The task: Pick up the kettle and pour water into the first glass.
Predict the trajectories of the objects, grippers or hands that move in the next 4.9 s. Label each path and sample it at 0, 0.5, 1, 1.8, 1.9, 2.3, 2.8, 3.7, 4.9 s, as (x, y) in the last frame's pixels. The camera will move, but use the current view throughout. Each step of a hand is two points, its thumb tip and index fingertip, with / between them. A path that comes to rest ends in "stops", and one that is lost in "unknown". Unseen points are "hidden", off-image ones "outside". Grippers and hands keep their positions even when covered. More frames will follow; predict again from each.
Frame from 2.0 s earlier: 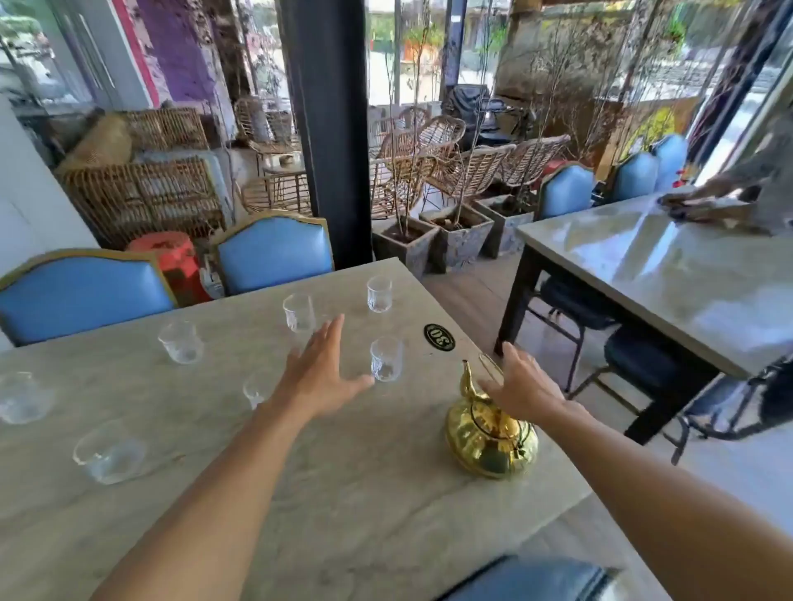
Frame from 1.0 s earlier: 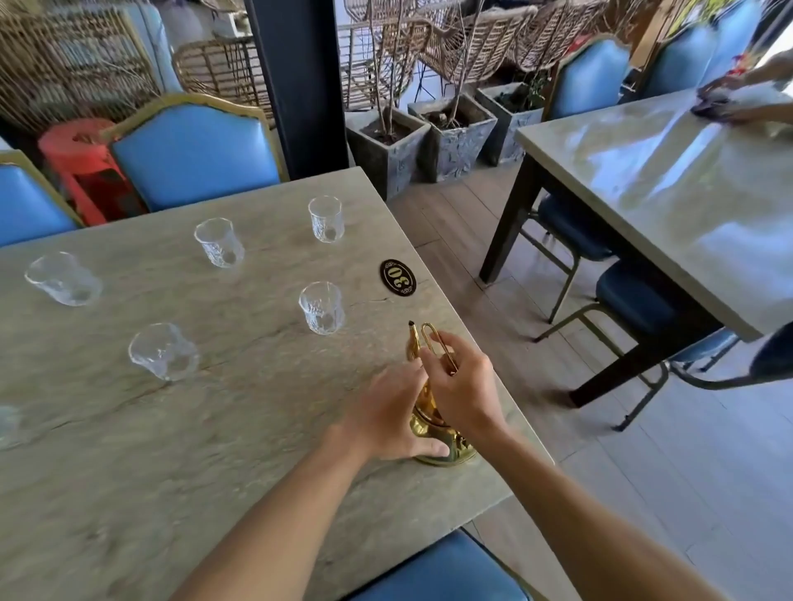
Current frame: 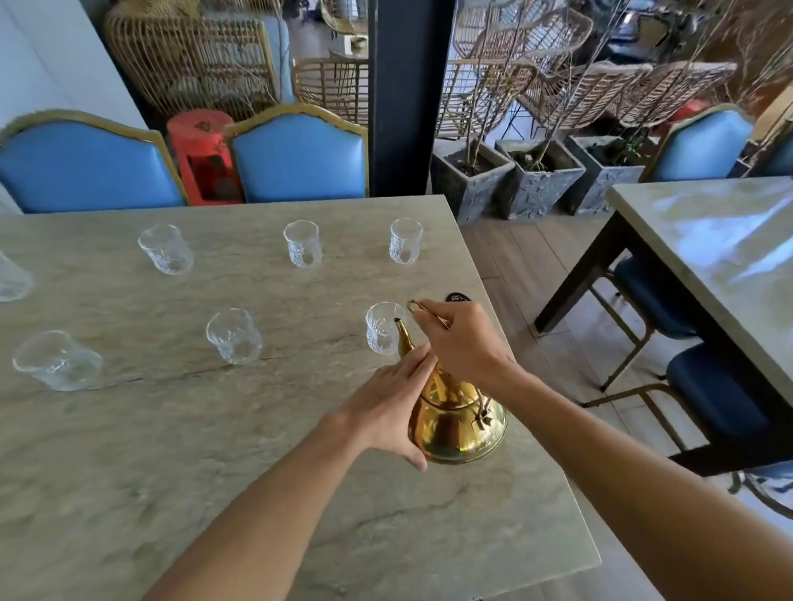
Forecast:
gold metal kettle: (455, 411) (450, 385) (462, 380) (466, 372) (466, 372) (466, 370) (469, 370) (472, 371) (488, 389)
left hand: (430, 469)/(436, 342) (430, 449)/(431, 331) (443, 442)/(441, 325) (451, 436)/(446, 318) (451, 436)/(445, 315) (450, 435)/(440, 314) (452, 434)/(448, 316) (455, 435)/(443, 319) (444, 436)/(470, 306)
right hand: (420, 304)/(414, 298) (405, 286)/(412, 299) (398, 286)/(404, 298) (395, 287)/(413, 307) (395, 286)/(413, 305) (394, 286)/(414, 306) (394, 285)/(411, 301) (396, 286)/(414, 299) (453, 255)/(451, 271)

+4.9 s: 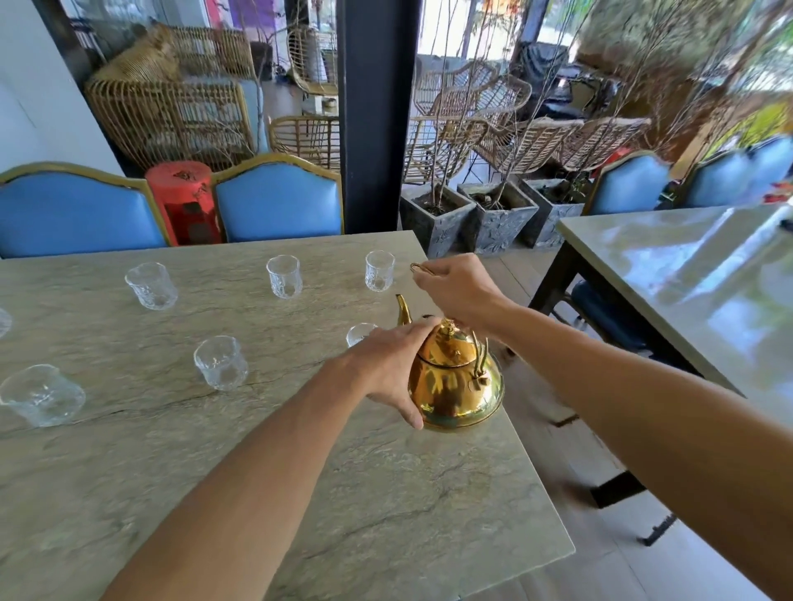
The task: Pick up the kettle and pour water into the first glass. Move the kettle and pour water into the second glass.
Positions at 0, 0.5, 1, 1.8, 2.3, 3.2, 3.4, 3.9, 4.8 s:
gold metal kettle: (454, 375) (485, 306) (466, 276) (455, 262) stops
left hand: (421, 430)/(438, 316) (472, 355)/(457, 267) (459, 317)/(437, 247) (452, 298)/(424, 244) stops
right hand: (419, 269)/(418, 284) (447, 226)/(444, 243) (422, 215)/(424, 224) (400, 219)/(406, 223) stops

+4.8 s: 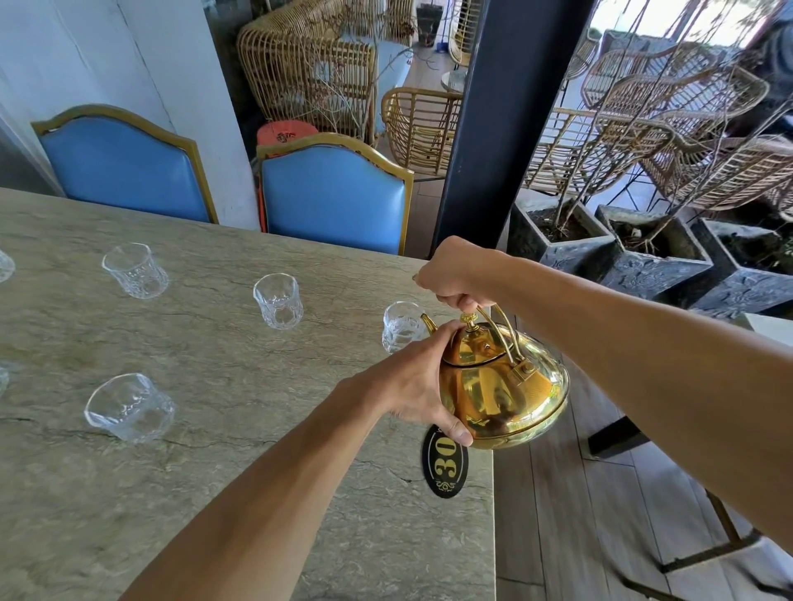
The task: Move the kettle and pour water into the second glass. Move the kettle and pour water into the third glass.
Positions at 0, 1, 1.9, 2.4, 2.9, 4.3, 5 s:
gold metal kettle: (499, 383) (495, 430) outside outside (0, 592) outside outside
left hand: (467, 443)/(464, 326) (440, 510)/(463, 323) outside/(147, 499) outside/(90, 467) outside/(26, 454) outside/(70, 451) outside/(57, 455)
right hand: (429, 284)/(432, 292) (430, 262)/(427, 279) outside outside outside/(56, 384) (20, 379)/outside (15, 380)/outside

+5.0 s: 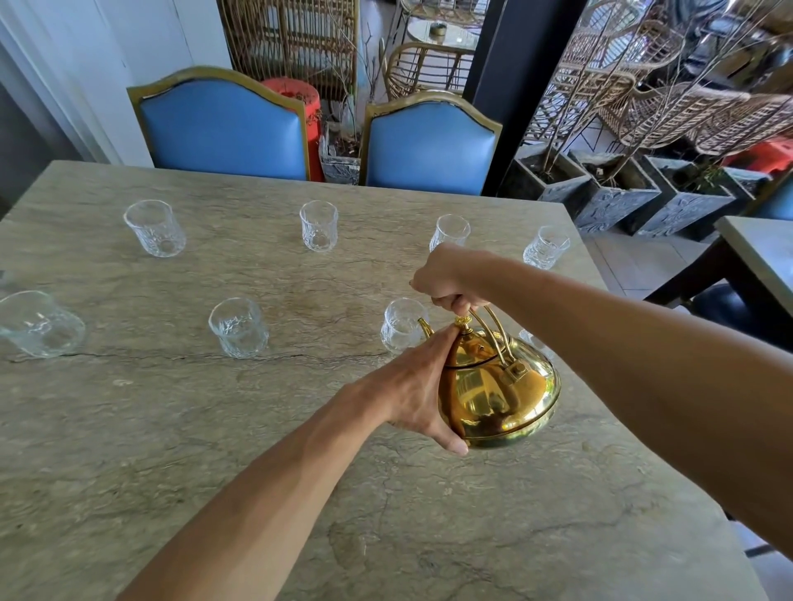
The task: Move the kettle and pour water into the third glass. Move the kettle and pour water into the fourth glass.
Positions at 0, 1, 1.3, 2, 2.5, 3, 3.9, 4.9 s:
gold metal kettle: (494, 385) (498, 383) (499, 383) (498, 383) (538, 329) (543, 268) (526, 256) (529, 259)
left hand: (469, 452)/(474, 330) (471, 450)/(476, 327) (472, 452)/(473, 320) (464, 449)/(480, 320) (497, 386)/(529, 260) (506, 314)/(527, 206) (498, 296)/(507, 212) (505, 298)/(517, 225)
right hand: (432, 284)/(430, 289) (435, 280)/(434, 287) (435, 280)/(435, 289) (449, 274)/(448, 285) (515, 215)/(507, 218) (513, 157)/(518, 162) (480, 175)/(486, 175) (478, 184)/(479, 190)

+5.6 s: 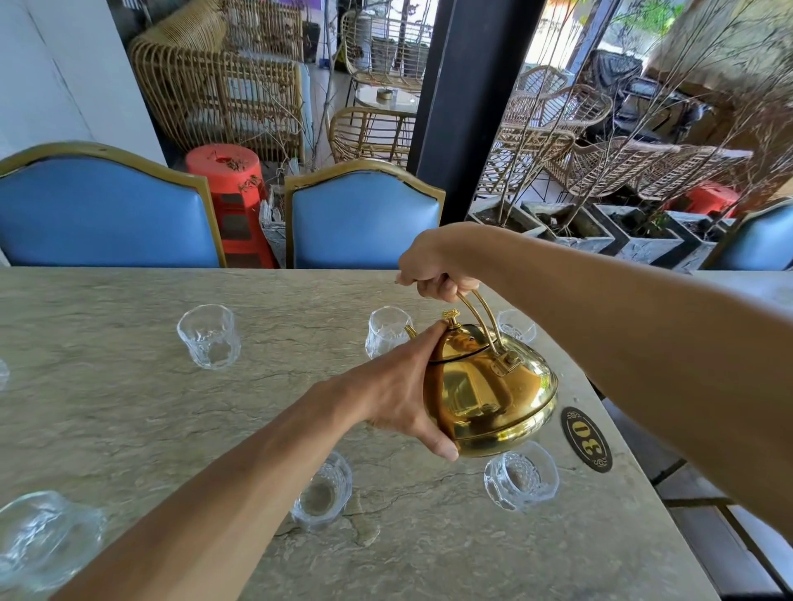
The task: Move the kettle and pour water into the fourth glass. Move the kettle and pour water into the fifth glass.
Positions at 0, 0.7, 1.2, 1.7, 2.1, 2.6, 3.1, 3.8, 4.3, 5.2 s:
gold metal kettle: (487, 388) (488, 389) (489, 387) (486, 387) (480, 389) (507, 442) outside outside outside outside
left hand: (457, 453)/(466, 336) (457, 453)/(466, 337) (459, 452)/(466, 334) (453, 455)/(461, 332) (441, 454)/(453, 312) (494, 537)/(466, 326) outside/(279, 548) outside outside outside
right hand: (408, 282)/(405, 290) (406, 284)/(406, 295) (406, 279)/(404, 290) (410, 278)/(412, 286) (429, 269)/(436, 272) (433, 263)/(450, 272) (240, 547)/outside outside outside outside

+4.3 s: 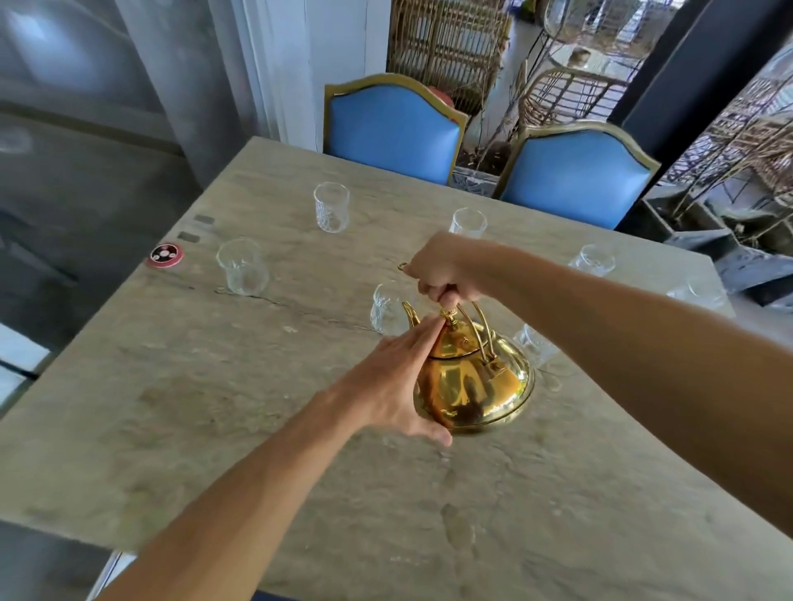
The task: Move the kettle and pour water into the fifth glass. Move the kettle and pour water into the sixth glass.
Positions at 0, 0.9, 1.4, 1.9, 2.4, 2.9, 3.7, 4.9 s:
gold metal kettle: (471, 373) (471, 366) (473, 362) (478, 358) (480, 360) (479, 361) (480, 361) (581, 253)
left hand: (452, 444)/(444, 306) (446, 434)/(444, 303) (448, 429)/(446, 304) (453, 426)/(450, 301) (453, 427)/(454, 306) (452, 427)/(454, 304) (453, 428)/(453, 296) (547, 310)/(557, 188)
right hand: (417, 272)/(411, 283) (410, 267)/(403, 283) (414, 260)/(404, 275) (417, 258)/(401, 273) (416, 257)/(400, 269) (417, 257)/(401, 272) (422, 253)/(406, 266) (534, 149)/(533, 157)

